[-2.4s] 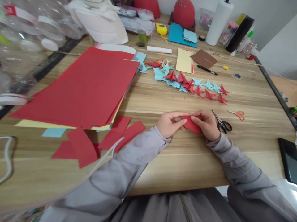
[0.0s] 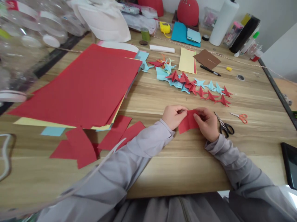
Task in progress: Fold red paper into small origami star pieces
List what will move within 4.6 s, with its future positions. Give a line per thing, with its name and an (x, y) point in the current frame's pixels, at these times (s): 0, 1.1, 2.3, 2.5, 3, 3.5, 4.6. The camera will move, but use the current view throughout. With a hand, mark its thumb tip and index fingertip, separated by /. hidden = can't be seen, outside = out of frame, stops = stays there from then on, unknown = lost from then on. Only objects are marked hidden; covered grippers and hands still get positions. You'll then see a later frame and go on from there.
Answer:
left hand: (187, 111)/(190, 113) (186, 118)/(184, 117) (186, 117)/(186, 115) stops
right hand: (194, 115)/(193, 111) (195, 116)/(191, 111) (196, 122)/(188, 121) (197, 122)/(189, 120) (196, 123)/(187, 121) (195, 123)/(188, 122) (193, 123)/(188, 123)

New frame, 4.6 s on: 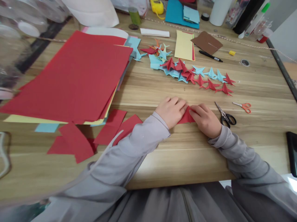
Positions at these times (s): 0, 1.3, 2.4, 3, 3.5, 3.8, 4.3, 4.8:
small folded red paper square: (187, 117) (191, 117) (192, 115) (193, 115) (189, 114) (188, 113) (184, 113) (184, 114)
left hand: (185, 109)/(185, 107) (187, 116)/(189, 110) (192, 120)/(193, 110) (192, 122)/(191, 111) (189, 120)/(191, 113) (186, 117)/(189, 111) (183, 113)/(180, 105) (182, 115)/(181, 105)
right hand: (192, 115)/(187, 115) (195, 113)/(188, 112) (195, 118)/(193, 112) (197, 121)/(195, 118) (190, 116)/(187, 111) (190, 112)/(187, 107) (188, 115)/(185, 111) (187, 115)/(184, 112)

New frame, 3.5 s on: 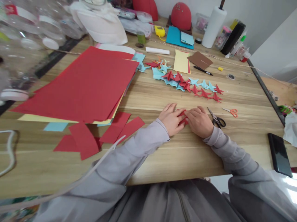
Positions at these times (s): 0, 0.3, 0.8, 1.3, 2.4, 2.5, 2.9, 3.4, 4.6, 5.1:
left hand: (185, 123)/(187, 117) (183, 120)/(185, 115) (179, 116)/(178, 110) (179, 118)/(178, 110) (179, 117)/(183, 111) (179, 115)/(184, 112) (182, 117)/(185, 117) (184, 119)/(185, 120) (181, 119)/(184, 117) (181, 118)/(184, 116)
right hand: (186, 119)/(183, 115) (186, 115)/(183, 112) (184, 118)/(182, 115) (183, 118)/(181, 116) (187, 115)/(183, 113) (187, 115)/(182, 113) (187, 114)/(183, 112) (187, 115)/(182, 111) (187, 115)/(183, 109) (187, 115)/(182, 112)

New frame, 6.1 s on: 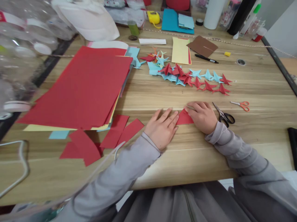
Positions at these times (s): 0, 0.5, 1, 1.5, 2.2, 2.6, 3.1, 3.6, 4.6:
left hand: (177, 126)/(180, 117) (182, 115)/(180, 113) (186, 113)/(186, 113) (192, 109)/(186, 107) (191, 108)/(188, 107) (191, 107)/(189, 107) (193, 112)/(188, 107) (189, 108)/(185, 104) (185, 107)/(185, 108)
right hand: (190, 113)/(184, 109) (188, 113)/(183, 108) (191, 112)/(188, 112) (194, 111)/(190, 109) (191, 112)/(188, 115) (190, 115)/(189, 114) (192, 112)/(190, 106) stops

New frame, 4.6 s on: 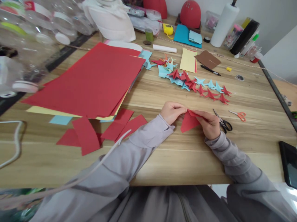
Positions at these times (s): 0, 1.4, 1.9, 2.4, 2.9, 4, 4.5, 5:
left hand: (188, 110)/(188, 111) (192, 109)/(191, 113) (194, 112)/(191, 114) (193, 111)/(192, 112) (192, 112)/(192, 114) (193, 110)/(189, 111) (193, 111)/(189, 111) (195, 121)/(192, 112)
right hand: (196, 116)/(192, 111) (190, 118)/(193, 117) (191, 116)/(192, 119) (195, 112)/(193, 119) (193, 115)/(193, 120) (194, 113)/(204, 123) (199, 111)/(199, 119) (195, 114)/(198, 120)

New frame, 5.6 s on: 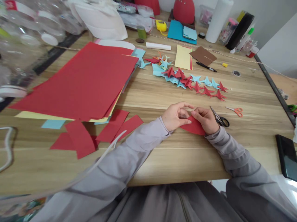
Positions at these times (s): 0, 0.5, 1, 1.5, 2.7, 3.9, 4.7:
left hand: (193, 124)/(194, 109) (195, 123)/(194, 110) (196, 123)/(197, 108) (195, 121)/(198, 107) (195, 118)/(193, 106) (195, 118)/(191, 106) (195, 121)/(195, 109)

